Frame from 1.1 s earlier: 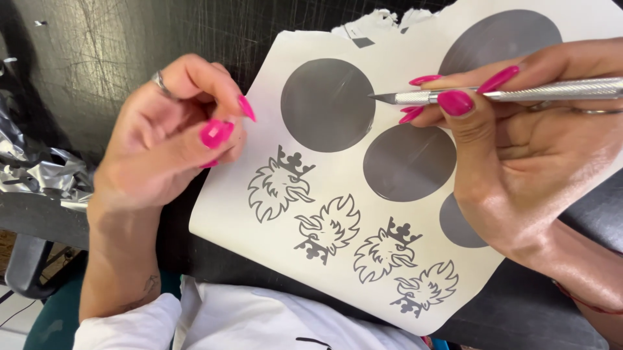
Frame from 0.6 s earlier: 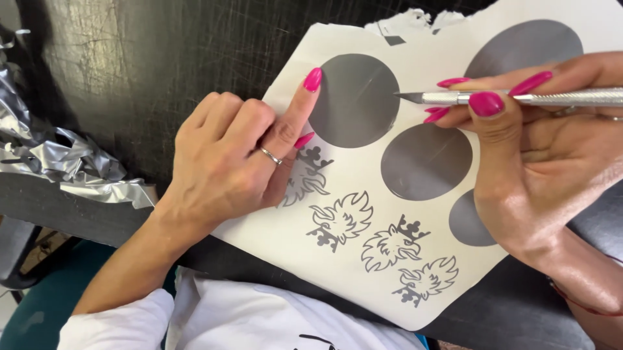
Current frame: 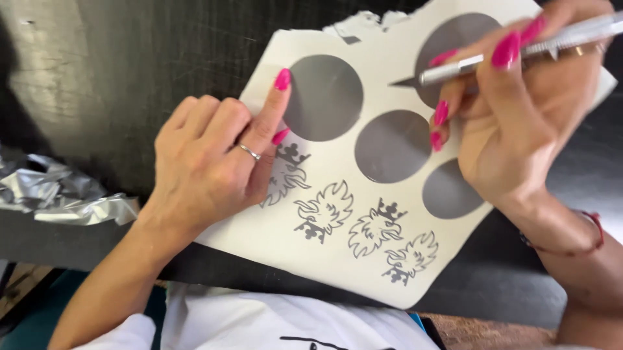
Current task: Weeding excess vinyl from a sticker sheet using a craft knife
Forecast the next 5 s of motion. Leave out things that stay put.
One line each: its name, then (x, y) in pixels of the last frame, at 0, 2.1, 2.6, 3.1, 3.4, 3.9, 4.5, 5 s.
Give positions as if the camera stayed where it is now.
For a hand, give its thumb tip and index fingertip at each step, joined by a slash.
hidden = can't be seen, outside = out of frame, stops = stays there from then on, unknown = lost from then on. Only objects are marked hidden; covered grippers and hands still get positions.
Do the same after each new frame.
silver craft knife: (516, 52) hidden hidden hidden (479, 130) (463, 124) stops
sticker sheet with grey ovals and large griffins: hidden hidden (370, 156) (378, 136) (385, 117) stops

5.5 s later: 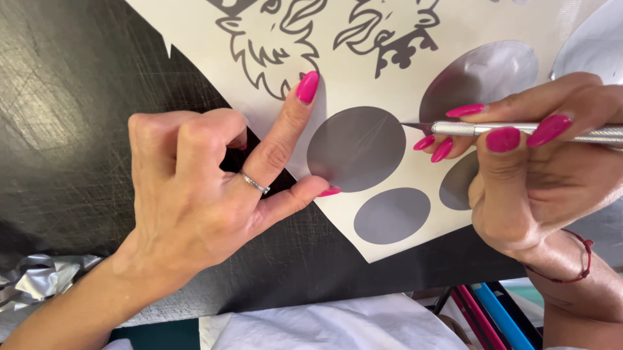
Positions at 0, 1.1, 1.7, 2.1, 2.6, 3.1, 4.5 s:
silver craft knife: (524, 131) (529, 130) (529, 112) (530, 121) (555, 116) (501, 107) (505, 97)
left hand: (336, 180)/(304, 94) (337, 179)/(305, 92) (364, 209)/(309, 85) (359, 191)/(312, 84) (351, 189)/(315, 84) (341, 190)/(308, 99) (342, 191)/(309, 98)
right hand: (489, 113)/(464, 139) (491, 111)/(492, 154) (542, 114)/(490, 107) (553, 116)/(497, 109) outside/(558, 100) (475, 97)/(440, 102) (472, 83)/(451, 97)

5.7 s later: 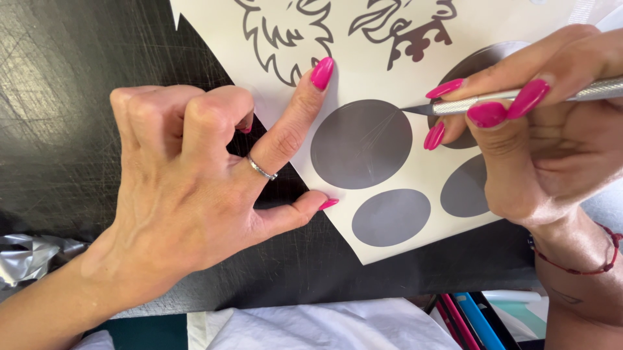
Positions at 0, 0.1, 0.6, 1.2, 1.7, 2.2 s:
silver craft knife: (519, 99) (517, 99) (521, 99) (532, 76) (585, 59) (574, 63)
left hand: (342, 185)/(321, 82) (342, 185)/(321, 82) (341, 185)/(321, 83) (333, 160)/(352, 109) (369, 166)/(407, 124) (397, 160)/(413, 164)
right hand: (485, 92)/(530, 89) (484, 92)/(531, 90) (480, 93)/(514, 97) (520, 76)/(476, 94) (577, 43)/(525, 58) (597, 38)/(529, 53)

